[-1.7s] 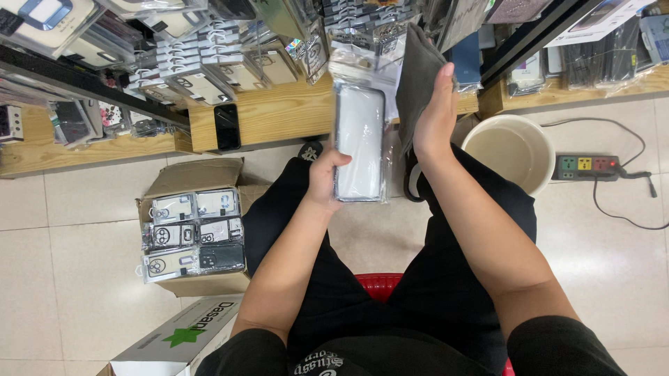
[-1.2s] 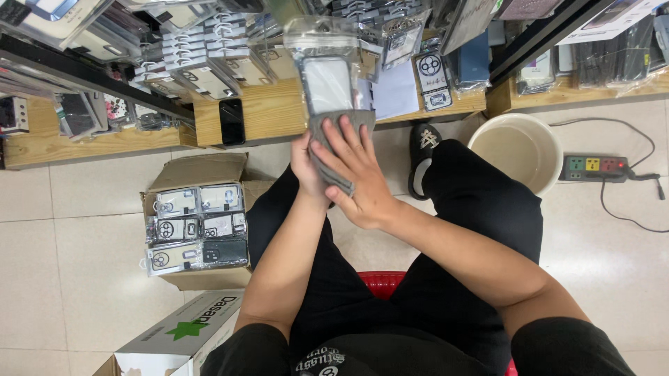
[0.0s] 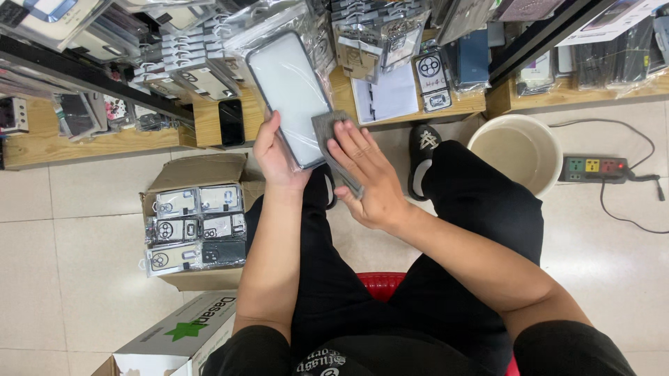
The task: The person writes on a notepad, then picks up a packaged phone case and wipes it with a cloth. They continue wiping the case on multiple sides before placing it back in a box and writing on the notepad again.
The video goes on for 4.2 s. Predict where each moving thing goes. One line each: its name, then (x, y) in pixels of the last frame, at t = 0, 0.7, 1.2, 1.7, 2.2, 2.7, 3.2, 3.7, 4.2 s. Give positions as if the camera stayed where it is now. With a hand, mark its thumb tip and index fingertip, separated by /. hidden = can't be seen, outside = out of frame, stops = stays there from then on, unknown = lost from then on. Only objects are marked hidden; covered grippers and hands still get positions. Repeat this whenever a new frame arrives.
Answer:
clear phone case in plastic bag: (287, 92) (331, 115) (359, 111) (279, 94) (361, 101) (302, 98) (295, 93) (307, 114) (314, 118)
gray cleaning cloth: (340, 148) (409, 93) (388, 95) (355, 131) (389, 96) (359, 122) (376, 120) (380, 112) (387, 102)
left hand: (276, 118)/(280, 94) (334, 145)/(330, 116) (372, 147)/(371, 136) (304, 120)/(281, 98) (369, 142)/(360, 113) (324, 123)/(303, 100) (324, 121)/(312, 108) (358, 131)/(342, 118) (365, 133)/(343, 118)
right hand: (335, 197)/(325, 147) (456, 67)/(423, 66) (400, 117)/(387, 63) (350, 138)/(348, 154) (413, 112)/(401, 88) (355, 137)/(354, 158) (391, 107)/(379, 111) (379, 118)/(365, 116) (380, 100)/(371, 102)

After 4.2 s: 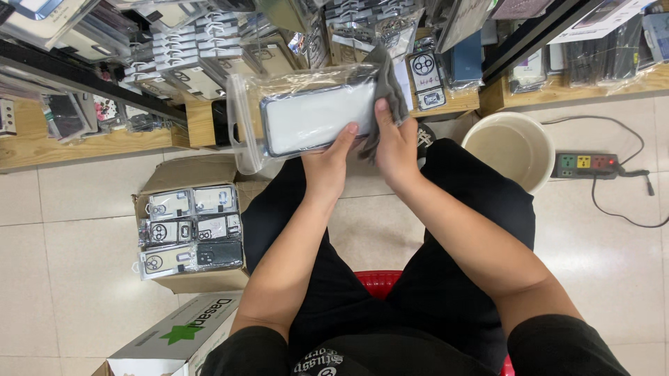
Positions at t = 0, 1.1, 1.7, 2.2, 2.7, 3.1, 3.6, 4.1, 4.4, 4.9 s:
clear phone case in plastic bag: (310, 116) (284, 108) (324, 83) (363, 114) (355, 110) (307, 85) (363, 114) (347, 90) (335, 82) (378, 73)
gray cleaning cloth: (385, 99) (361, 124) (337, 131) (363, 102) (390, 89) (325, 149) (369, 98) (358, 123) (340, 143) (363, 114)
left hand: (362, 130)/(340, 115) (336, 119)/(315, 105) (291, 105)/(306, 90) (352, 133)/(360, 107) (336, 139)/(337, 91) (288, 125)/(290, 94) (360, 145)/(358, 96) (326, 135)/(322, 76) (297, 129)/(307, 103) (378, 153)/(355, 90)
right hand: (377, 97)/(368, 99) (355, 127)/(345, 135) (329, 190)/(310, 144) (345, 142)/(342, 95) (401, 114)/(387, 71) (313, 209)/(299, 161) (365, 133)/(356, 87) (364, 165)/(341, 113) (328, 190)/(312, 152) (372, 142)/(350, 103)

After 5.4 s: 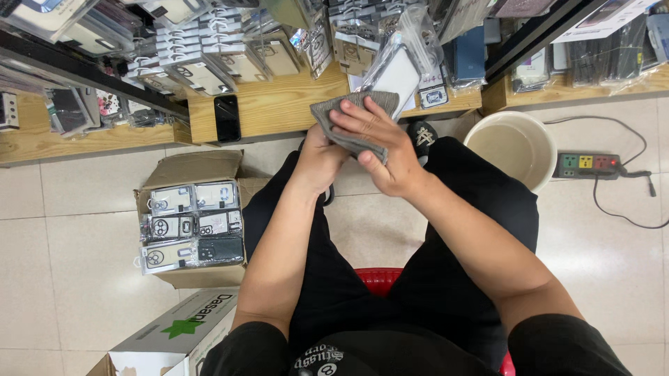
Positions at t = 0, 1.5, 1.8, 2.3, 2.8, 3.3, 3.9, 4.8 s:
clear phone case in plastic bag: (391, 81) (368, 127) (358, 127) (393, 101) (379, 95) (370, 133) (371, 136) (340, 92)
gray cleaning cloth: (353, 120) (401, 90) (380, 99) (344, 118) (340, 122) (381, 78) (382, 76) (325, 134)
left hand: (358, 140)/(357, 102) (342, 164)/(354, 106) (343, 148)/(340, 99) (295, 126)/(314, 105) (287, 113)/(327, 101) (355, 165)/(364, 108) (350, 169)/(366, 110) (278, 111)/(293, 74)
right hand: (364, 161)/(332, 130) (403, 88)/(409, 58) (379, 139)/(363, 94) (333, 173)/(313, 135) (336, 172)/(314, 146) (382, 107)/(372, 74) (392, 94)/(382, 67) (326, 186)/(306, 163)

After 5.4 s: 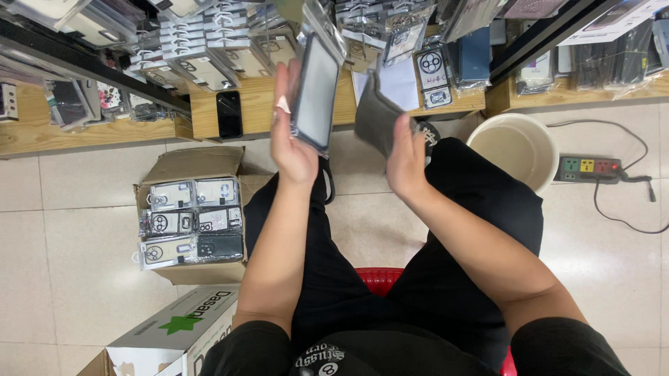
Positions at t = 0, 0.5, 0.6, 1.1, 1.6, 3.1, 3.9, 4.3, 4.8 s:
clear phone case in plastic bag: (318, 84) (370, 135) (352, 143) (361, 172) (364, 176) (369, 167) (366, 165) (352, 139) (363, 146)
gray cleaning cloth: (378, 117) (383, 99) (352, 127) (365, 113) (372, 110) (366, 101) (365, 96) (380, 116) (368, 103)
left hand: (279, 114)/(282, 71) (312, 136)/(346, 89) (287, 116)/(334, 94) (360, 180)/(363, 139) (364, 151)/(369, 135) (369, 162)/(364, 113) (351, 156)/(361, 99) (314, 118)/(334, 82) (367, 152)/(358, 94)
right hand: (406, 120)/(391, 134) (386, 145)/(370, 91) (346, 190)/(324, 139) (364, 168)/(338, 127) (364, 162)/(342, 128) (358, 137)/(350, 97) (370, 114)/(370, 82) (376, 144)/(365, 98) (363, 132)/(363, 88)

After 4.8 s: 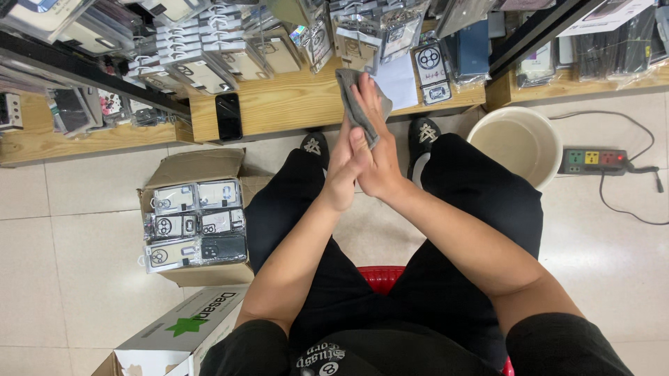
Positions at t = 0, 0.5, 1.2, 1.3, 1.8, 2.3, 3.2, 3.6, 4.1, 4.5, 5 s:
clear phone case in plastic bag: (358, 147) (369, 154) (355, 173) (361, 181) (363, 167) (365, 156) (360, 162) (361, 151) (350, 157) (352, 169) (367, 158)
gray cleaning cloth: (360, 104) (391, 97) (347, 132) (343, 132) (357, 99) (381, 90) (365, 95) (387, 95) (343, 110) (343, 120) (377, 85)
left hand: (361, 154)/(351, 95) (368, 158)/(372, 107) (293, 129)/(336, 116) (274, 123)/(336, 112) (359, 160)/(354, 109) (355, 138)/(361, 101) (348, 134)/(360, 102) (320, 126)/(356, 98) (289, 118)/(324, 91) (285, 132)/(339, 102) (351, 143)/(358, 105)
right hand: (356, 133)/(355, 89) (415, 89)/(419, 102) (326, 191)/(305, 144) (329, 187)/(306, 143) (361, 115)/(361, 80) (394, 97)/(382, 111) (365, 114)/(368, 79) (407, 83)/(421, 99) (337, 157)/(321, 113) (325, 172)/(311, 123) (389, 94)/(374, 116)

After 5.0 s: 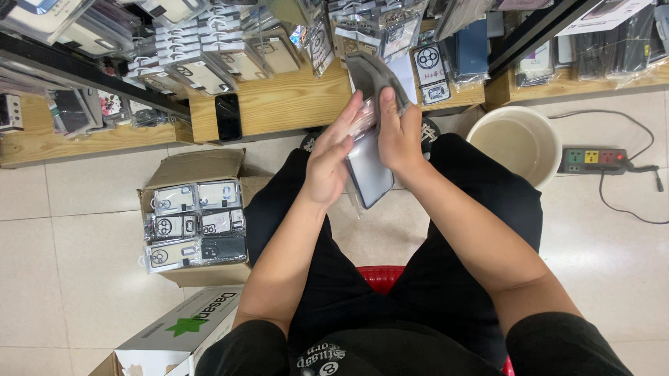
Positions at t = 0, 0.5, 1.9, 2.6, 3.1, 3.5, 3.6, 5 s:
clear phone case in plastic bag: (367, 157) (356, 175) (278, 88) (334, 111) (327, 101) (277, 88) (273, 88) (327, 98)
gray cleaning cloth: (376, 84) (335, 111) (318, 143) (365, 102) (328, 120) (332, 130) (334, 129) (368, 87)
left hand: (351, 142)/(357, 104) (303, 116)/(333, 99) (233, 87)/(244, 65) (293, 102)/(318, 78) (274, 89)/(312, 76) (224, 93)/(245, 76) (221, 94)/(242, 76) (345, 132)/(339, 96)
right hand: (389, 93)/(373, 114) (330, 167)/(310, 123) (316, 192)/(295, 172) (370, 139)/(349, 93) (318, 171)/(301, 136) (332, 175)/(315, 157) (336, 172)/(318, 156) (362, 120)/(367, 71)

